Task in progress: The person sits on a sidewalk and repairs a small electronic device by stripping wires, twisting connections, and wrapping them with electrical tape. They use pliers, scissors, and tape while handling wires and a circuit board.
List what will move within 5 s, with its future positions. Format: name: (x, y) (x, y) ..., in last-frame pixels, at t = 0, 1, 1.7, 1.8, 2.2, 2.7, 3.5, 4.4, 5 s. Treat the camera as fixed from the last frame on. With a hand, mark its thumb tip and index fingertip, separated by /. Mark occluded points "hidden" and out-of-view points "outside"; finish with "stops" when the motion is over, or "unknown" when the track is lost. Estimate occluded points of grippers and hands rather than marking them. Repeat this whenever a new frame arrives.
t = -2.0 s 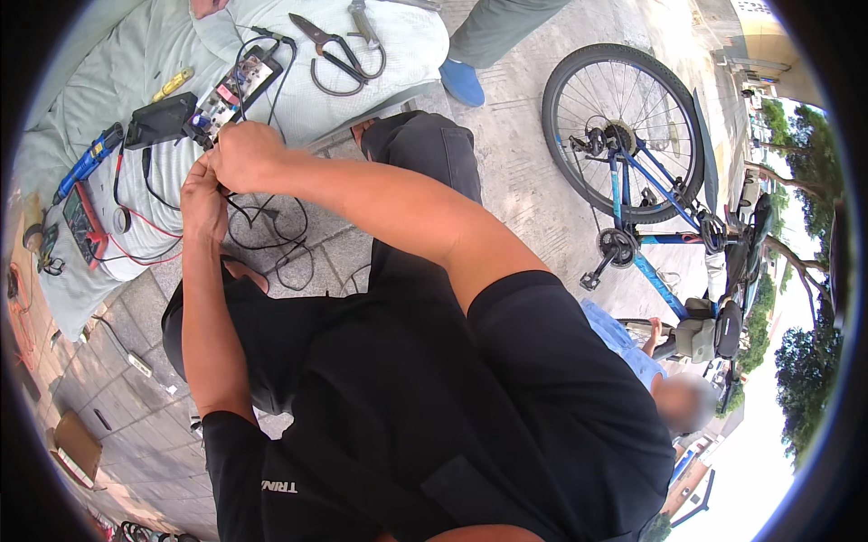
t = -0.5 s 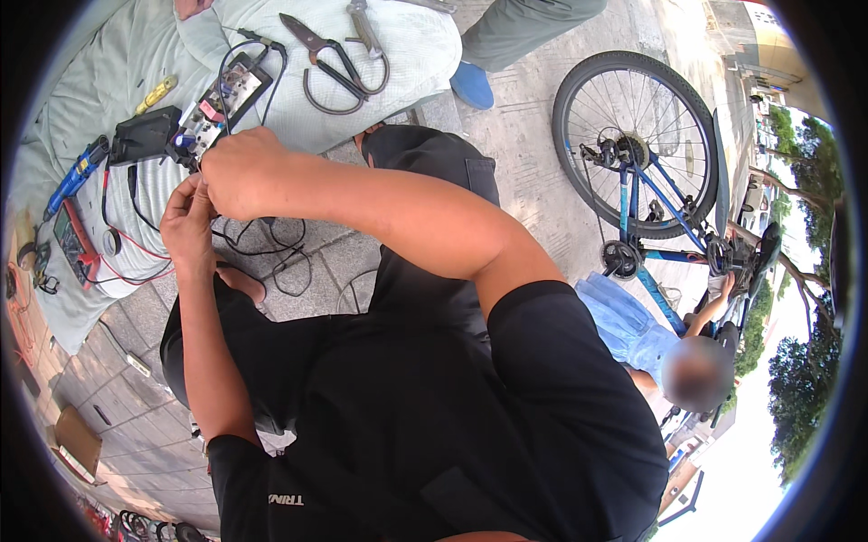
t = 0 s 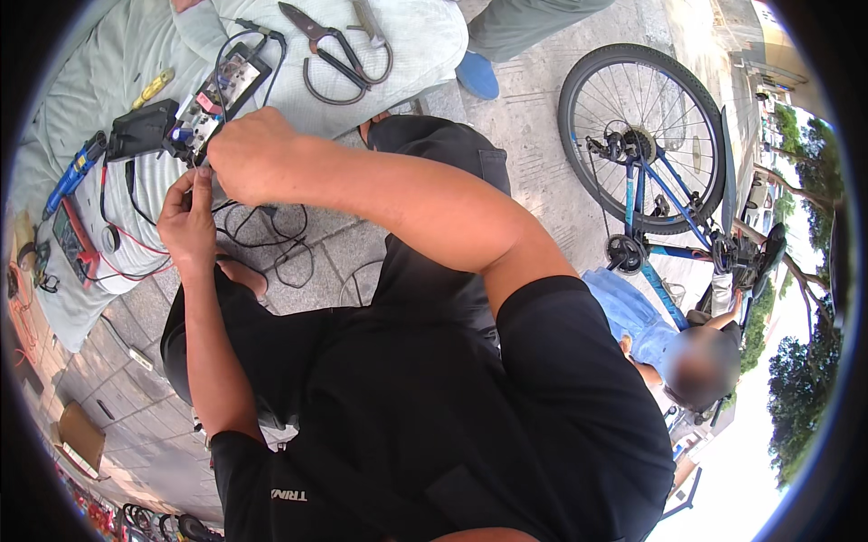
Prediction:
thin black cable with stripped ends: (217, 207) (224, 166) (225, 169) (223, 170) (222, 165) (217, 165) (206, 169) (225, 167) (224, 163)
left hand: (200, 170)/(199, 168) (219, 180)/(223, 165) (227, 191)/(225, 170) (224, 189)/(223, 169) (223, 171)/(233, 170) (217, 172)/(223, 170) (202, 174)/(209, 171) (212, 176)/(221, 171) (217, 174)/(225, 171)
right hand: (233, 177)/(246, 170) (227, 156)/(236, 164) (222, 149)/(229, 159) (221, 150)/(229, 159) (222, 157)/(230, 169) (221, 162)/(232, 177) (212, 164)/(222, 174) (221, 152)/(230, 159) (221, 151)/(229, 143)

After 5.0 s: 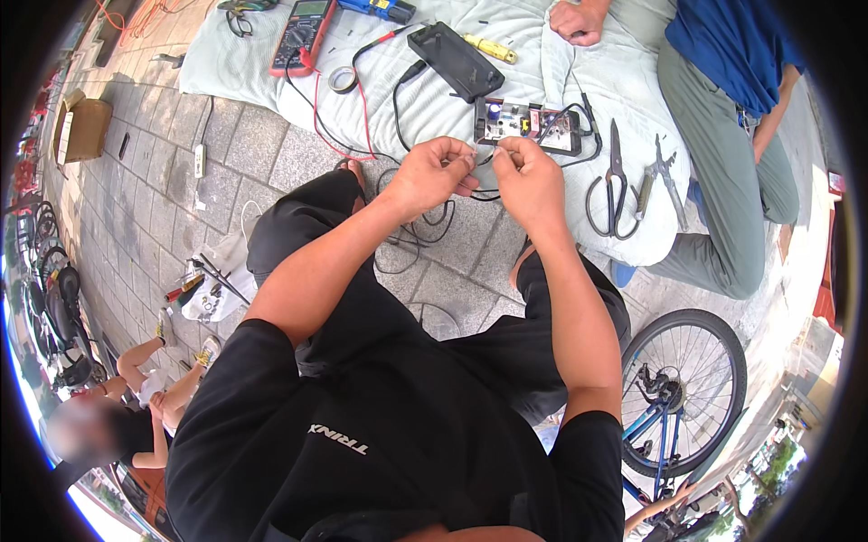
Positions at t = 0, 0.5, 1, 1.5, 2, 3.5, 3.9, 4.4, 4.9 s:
thin black cable with stripped ends: (484, 159) (477, 160) (485, 155) (488, 168) (482, 164) (473, 160) (472, 160) (475, 159) (468, 177)
left hand: (472, 158)/(474, 161) (474, 160)/(476, 160) (470, 154)/(468, 150) (455, 149)/(449, 148) (464, 157)/(459, 159) (469, 167)/(462, 160) (470, 159)/(465, 156) (463, 154)/(462, 157) (449, 141)/(450, 144)
right hand: (498, 153)/(499, 151) (486, 171)/(486, 154) (480, 171)/(482, 160) (475, 178)/(479, 166) (489, 181)/(492, 174) (484, 163)/(479, 169) (482, 155)/(475, 166) (476, 152)/(469, 164) (467, 149)/(459, 163)

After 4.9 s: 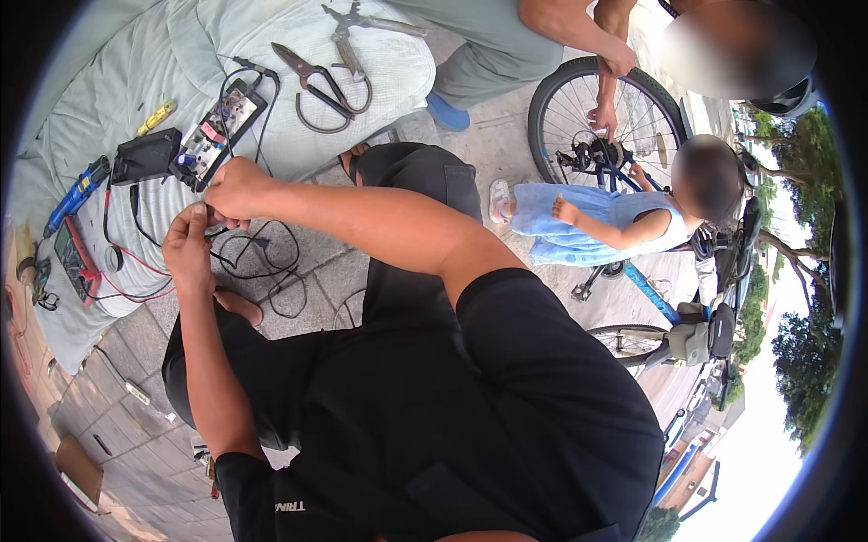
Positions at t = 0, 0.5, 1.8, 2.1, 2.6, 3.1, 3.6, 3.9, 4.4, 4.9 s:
black electrical tape roll: (114, 257) (114, 257) (137, 230) (165, 199) (169, 210) (170, 215) (169, 214) (171, 220) (176, 220) (174, 210)
thin black cable with stripped ends: (212, 225) (217, 205) (220, 235) (208, 243) stops
left hand: (198, 207)/(205, 205) (200, 206)/(205, 205) (215, 200)/(211, 202) (206, 220)/(189, 211) (171, 205)/(176, 194) (175, 209)/(177, 195) (171, 210)/(172, 192) (175, 212)/(175, 197) (182, 219)/(192, 200) (197, 220)/(193, 215)
right hand: (209, 198)/(216, 213) (218, 215)/(242, 227) (150, 217)/(152, 220) (190, 193)/(184, 192) (186, 194)/(182, 196) (194, 217)/(172, 201) (190, 218)/(173, 198) (190, 213)/(175, 205) (191, 208)/(185, 200) (197, 200)/(191, 192)

